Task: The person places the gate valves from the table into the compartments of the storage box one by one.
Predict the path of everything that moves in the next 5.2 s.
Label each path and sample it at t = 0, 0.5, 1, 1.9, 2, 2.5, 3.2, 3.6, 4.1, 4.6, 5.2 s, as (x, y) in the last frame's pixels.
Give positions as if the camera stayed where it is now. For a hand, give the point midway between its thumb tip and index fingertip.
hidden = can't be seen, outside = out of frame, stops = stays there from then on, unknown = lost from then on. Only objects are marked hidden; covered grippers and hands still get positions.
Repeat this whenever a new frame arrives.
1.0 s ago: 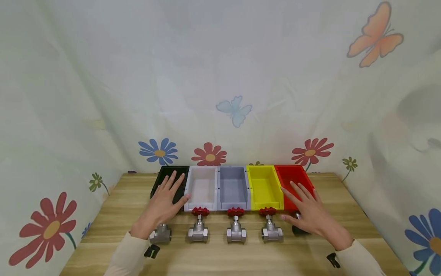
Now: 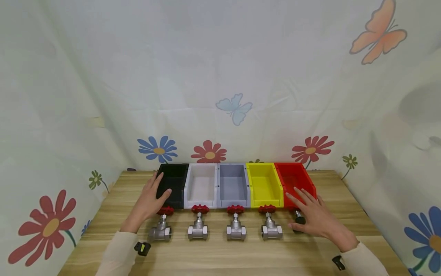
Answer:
left hand: (164, 180) (158, 181) (152, 181) stops
right hand: (281, 207) (283, 212) (284, 215) (285, 223) (286, 223) (288, 221) (289, 219) (289, 219) (289, 217) (290, 211) (292, 207)

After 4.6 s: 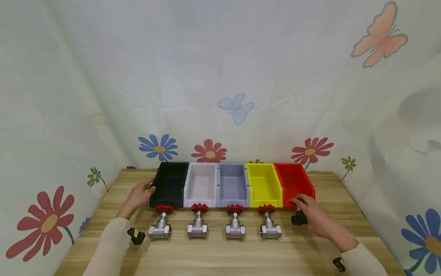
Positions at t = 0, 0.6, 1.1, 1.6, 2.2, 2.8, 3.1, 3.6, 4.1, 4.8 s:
black gate valve with red handwheel: (300, 215) (301, 211) (301, 208) (301, 201) (300, 192) (298, 186) (296, 181) (293, 183) (291, 188) (290, 189)
right hand: (289, 211) (291, 207) (290, 205) (291, 198) (289, 189) (287, 183) (285, 180) (283, 183) (281, 186) (280, 188)

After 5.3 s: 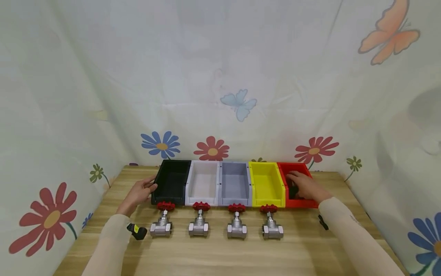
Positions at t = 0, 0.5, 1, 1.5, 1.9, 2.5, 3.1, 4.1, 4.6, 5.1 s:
right hand: (284, 184) (285, 181) (283, 178) (281, 181) (276, 186) (270, 197) (264, 206) (258, 219) stops

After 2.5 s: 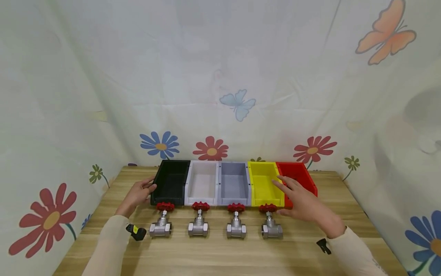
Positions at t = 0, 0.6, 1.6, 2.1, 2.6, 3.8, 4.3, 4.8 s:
right hand: (269, 196) (263, 206) (257, 218) (257, 219) (257, 220) (258, 220) (259, 219) (260, 215)

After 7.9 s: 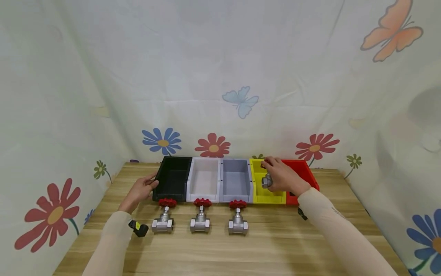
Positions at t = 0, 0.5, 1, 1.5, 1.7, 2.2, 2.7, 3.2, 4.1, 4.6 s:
silver gate valve with red handwheel: (268, 176) (266, 177) (263, 180) stops

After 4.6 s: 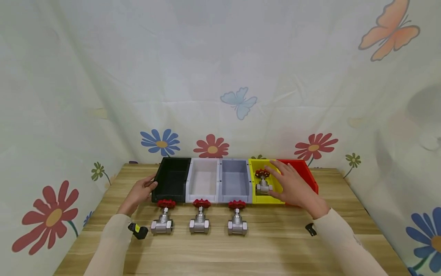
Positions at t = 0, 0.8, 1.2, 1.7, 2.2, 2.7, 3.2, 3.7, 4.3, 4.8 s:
right hand: (261, 180) (252, 187) (244, 193) (235, 200) (228, 206) (225, 210) (224, 214) stops

